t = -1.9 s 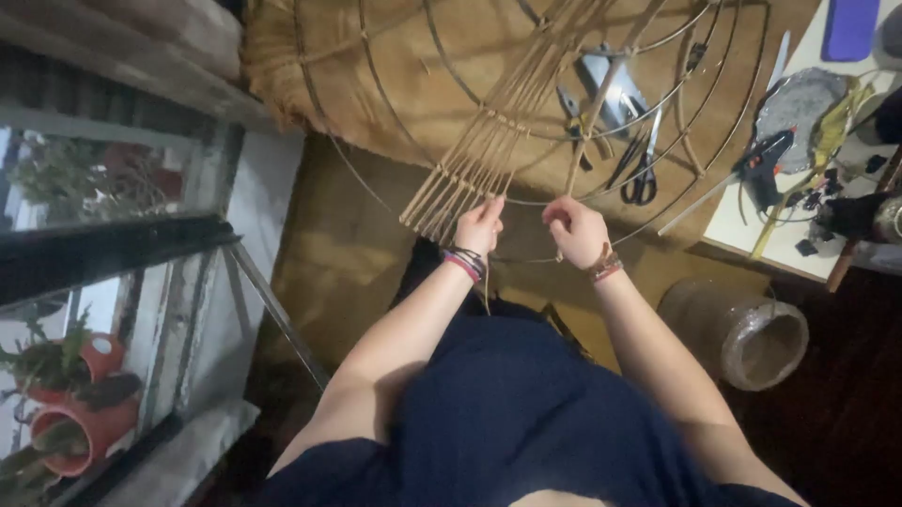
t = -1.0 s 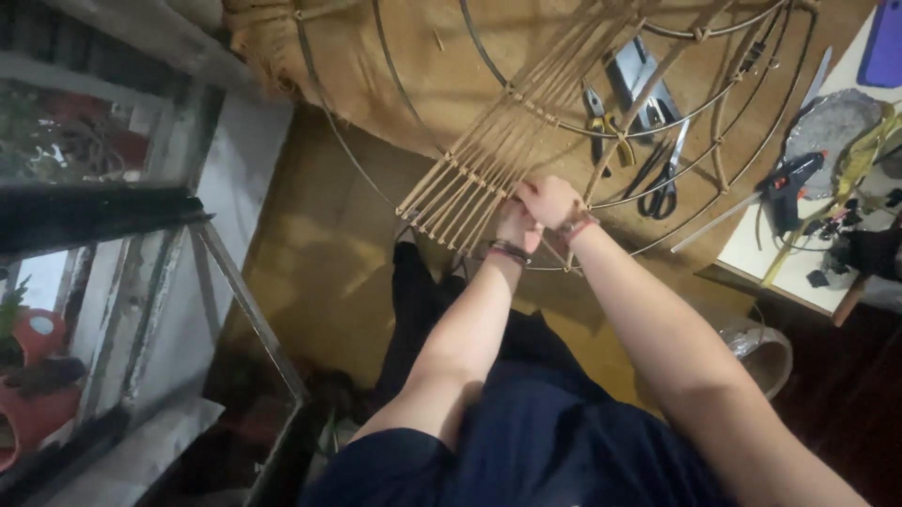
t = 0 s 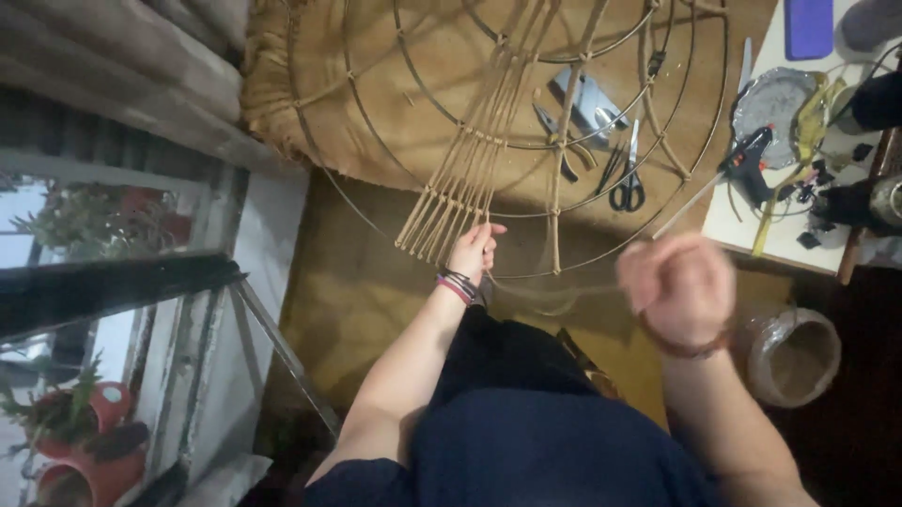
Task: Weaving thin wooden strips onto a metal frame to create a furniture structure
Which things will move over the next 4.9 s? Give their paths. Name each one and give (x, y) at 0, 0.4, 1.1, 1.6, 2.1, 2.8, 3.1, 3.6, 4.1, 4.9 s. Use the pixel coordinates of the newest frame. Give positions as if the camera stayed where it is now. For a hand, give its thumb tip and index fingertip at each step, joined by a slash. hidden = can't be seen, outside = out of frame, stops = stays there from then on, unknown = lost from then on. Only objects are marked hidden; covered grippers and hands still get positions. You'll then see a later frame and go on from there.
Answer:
long thin tan weaving strip: (557, 293) (503, 313) (507, 275) (509, 267) (492, 269) (485, 305) (489, 309) (505, 298) (483, 304) (509, 272)
left hand: (489, 224)/(503, 230) (478, 266)/(496, 288) (498, 293)/(487, 310) (497, 289)/(481, 312) (487, 279)/(481, 308) (490, 295)/(474, 296) (485, 279)/(500, 299) (474, 274)/(493, 296) (478, 279)/(482, 288) (492, 294)/(476, 306)
right hand: (687, 259)/(654, 272) (528, 337)/(532, 342) (503, 310)/(502, 311) (502, 291)/(498, 290) (501, 328)/(497, 326) (544, 253)/(529, 268) (503, 332)/(496, 335) (493, 327)/(492, 326) (495, 315)/(490, 327) (515, 317)/(492, 303)

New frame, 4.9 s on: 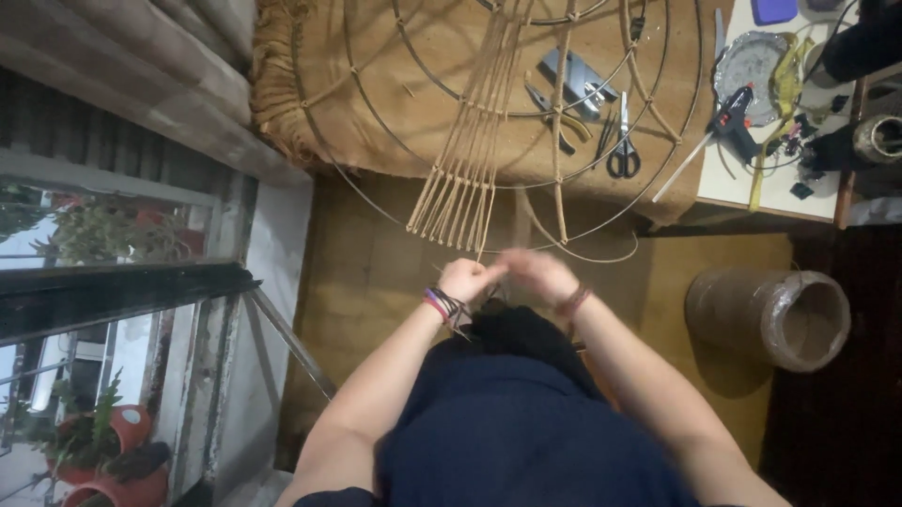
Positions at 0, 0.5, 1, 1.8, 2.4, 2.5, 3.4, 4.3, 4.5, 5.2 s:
long thin tan weaving strip: (519, 242) (517, 257) (516, 254) (527, 307) (487, 252) (486, 254) (480, 254) (489, 332) (493, 314) (508, 322)
left hand: (504, 269)/(490, 285) (507, 280)/(496, 293) (500, 261)/(496, 290) (490, 257)/(485, 256) (483, 250)/(490, 246) (482, 250)/(490, 249) (463, 253)/(465, 245) (507, 297)/(497, 316) (509, 308)/(497, 315) (489, 315)/(481, 315)
right hand: (529, 279)/(506, 267) (520, 294)/(512, 292) (526, 301)/(511, 296) (602, 194)/(582, 174) (568, 257)/(559, 250) (564, 255)/(555, 249) (501, 238)/(498, 246) (512, 326)/(516, 301) (505, 270)/(504, 268) (537, 272)/(508, 281)

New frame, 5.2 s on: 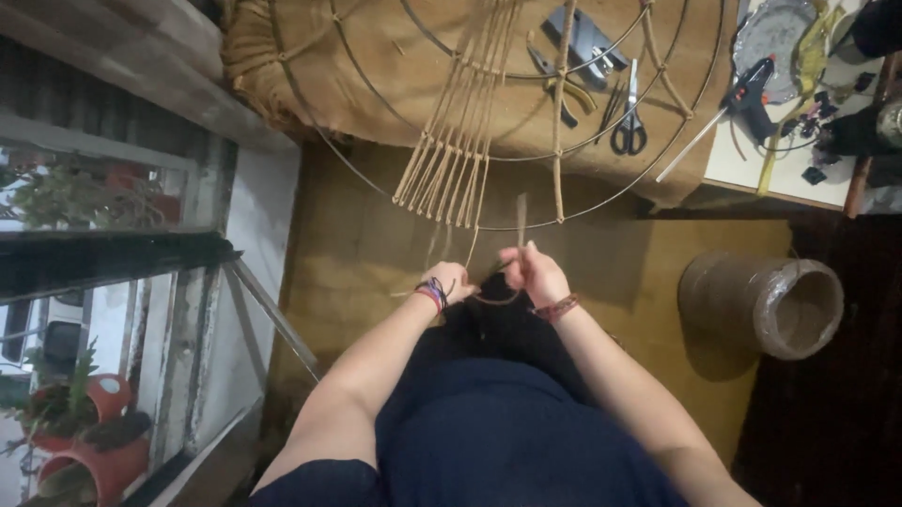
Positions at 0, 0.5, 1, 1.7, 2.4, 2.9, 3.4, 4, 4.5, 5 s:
long thin tan weaving strip: (496, 296) (480, 295) (477, 304) (480, 296) (484, 271) (494, 298) (498, 298) (480, 305) (472, 279) (475, 251)
left hand: (477, 288)/(468, 288) (471, 282)/(470, 283) (471, 264)/(481, 293) (471, 288)/(452, 288) (470, 263)/(457, 285) (475, 291)/(448, 287) (467, 285)/(459, 286) (466, 285)/(458, 286) (462, 283)/(462, 288) (473, 273)/(481, 283)
right hand: (529, 244)/(497, 253) (494, 270)/(488, 279) (493, 323)/(493, 331) (497, 271)/(492, 270) (494, 288)/(489, 289) (504, 264)/(485, 253) (527, 242)/(491, 247) (503, 278)/(494, 290) (487, 292)/(486, 303) (502, 294)/(499, 301)

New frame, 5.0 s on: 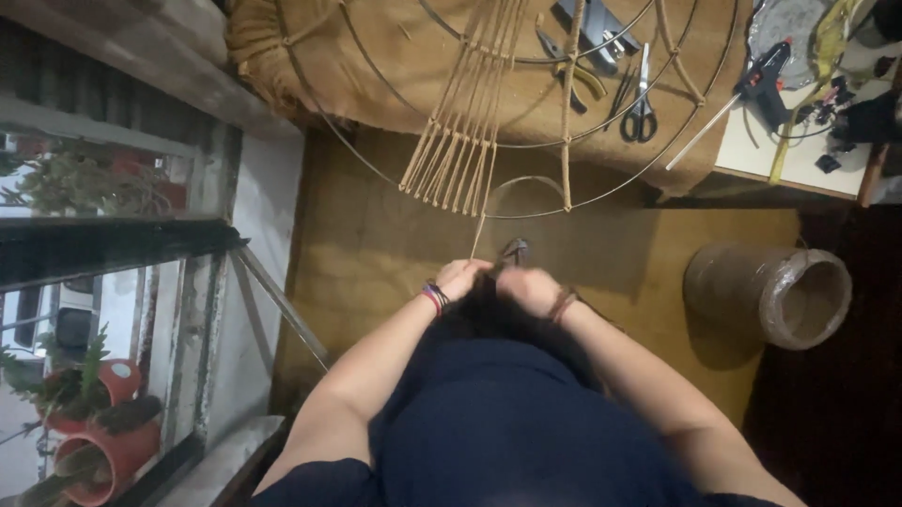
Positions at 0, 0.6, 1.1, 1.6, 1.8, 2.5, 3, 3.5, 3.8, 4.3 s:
long thin tan weaving strip: (482, 239) (498, 302) (509, 280) (486, 206) (498, 177) (502, 125) (501, 198) (533, 240) (506, 266) (515, 218)
left hand: (480, 262)/(487, 272) (490, 260)/(491, 292) (474, 240)/(483, 259) (475, 185)/(476, 190) (489, 226)/(487, 226) (507, 124)/(503, 129) (492, 234)/(498, 257) (514, 261)/(488, 213) (500, 229)/(496, 248) (494, 235)/(474, 251)
right hand: (509, 283)/(506, 290) (516, 316)/(514, 303) (533, 296)/(545, 297) (485, 199)/(488, 206) (509, 147)/(507, 160) (509, 144)/(505, 143) (537, 131)/(516, 157) (531, 175)/(514, 179) (519, 285)/(520, 284) (510, 254)/(504, 247)

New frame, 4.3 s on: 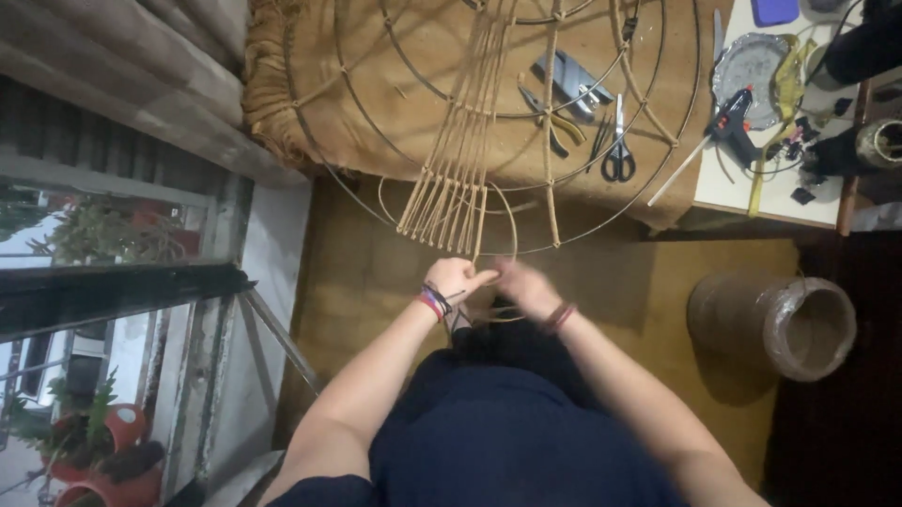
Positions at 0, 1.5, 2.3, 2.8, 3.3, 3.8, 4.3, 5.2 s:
long thin tan weaving strip: (510, 253) (480, 312) (516, 220) (533, 220) (489, 278) (488, 289) (495, 313) (484, 267)
left hand: (490, 271)/(473, 286) (479, 256)/(486, 256) (486, 268)/(474, 276) (488, 270)/(476, 274) (485, 267)/(489, 271) (485, 262)/(487, 268) (483, 253)/(490, 277) (477, 269)/(476, 277)
right hand: (507, 288)/(501, 282) (493, 297)/(495, 293) (514, 231)/(501, 242) (525, 240)/(509, 234) (507, 289)/(509, 293) (502, 300)/(504, 309) (512, 318)/(513, 316) (502, 280)/(503, 289)

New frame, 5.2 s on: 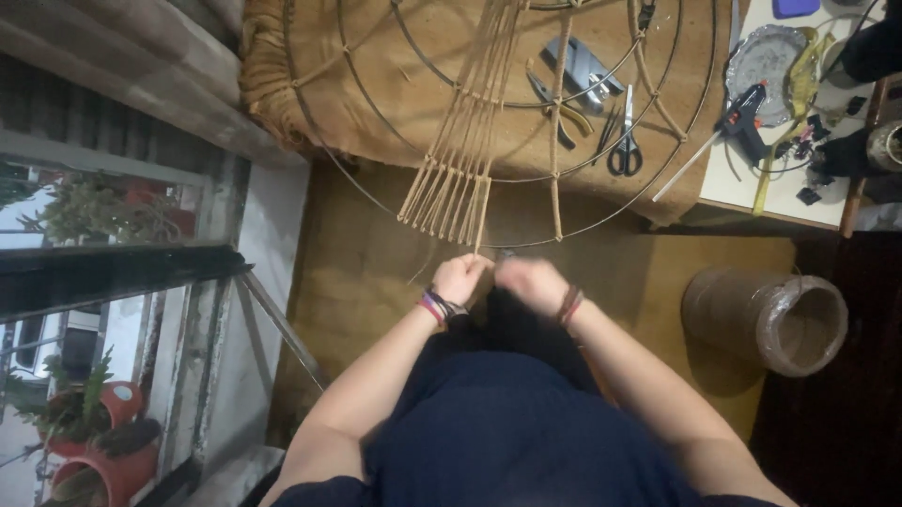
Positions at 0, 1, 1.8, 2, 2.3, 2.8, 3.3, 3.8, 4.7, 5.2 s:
long thin tan weaving strip: (488, 262) (490, 191) (519, 115) (541, 100) (523, 93) (526, 200) (502, 264) (518, 191) (513, 170) (509, 176)
left hand: (480, 263)/(478, 271) (528, 224)/(510, 201) (522, 109)/(515, 109) (540, 79)/(533, 99) (497, 74)/(500, 88) (507, 214)/(488, 193) (513, 207)/(508, 225) (502, 204)/(497, 226) (472, 199)/(482, 214) (475, 201)/(483, 217)
right hand: (505, 276)/(505, 285) (501, 174)/(503, 177) (508, 124)/(509, 110) (508, 123)/(510, 113) (540, 95)/(520, 126) (572, 103)/(535, 111) (529, 252)/(528, 249) (511, 230)/(505, 232) (516, 171)/(495, 181) (515, 194)/(515, 162)

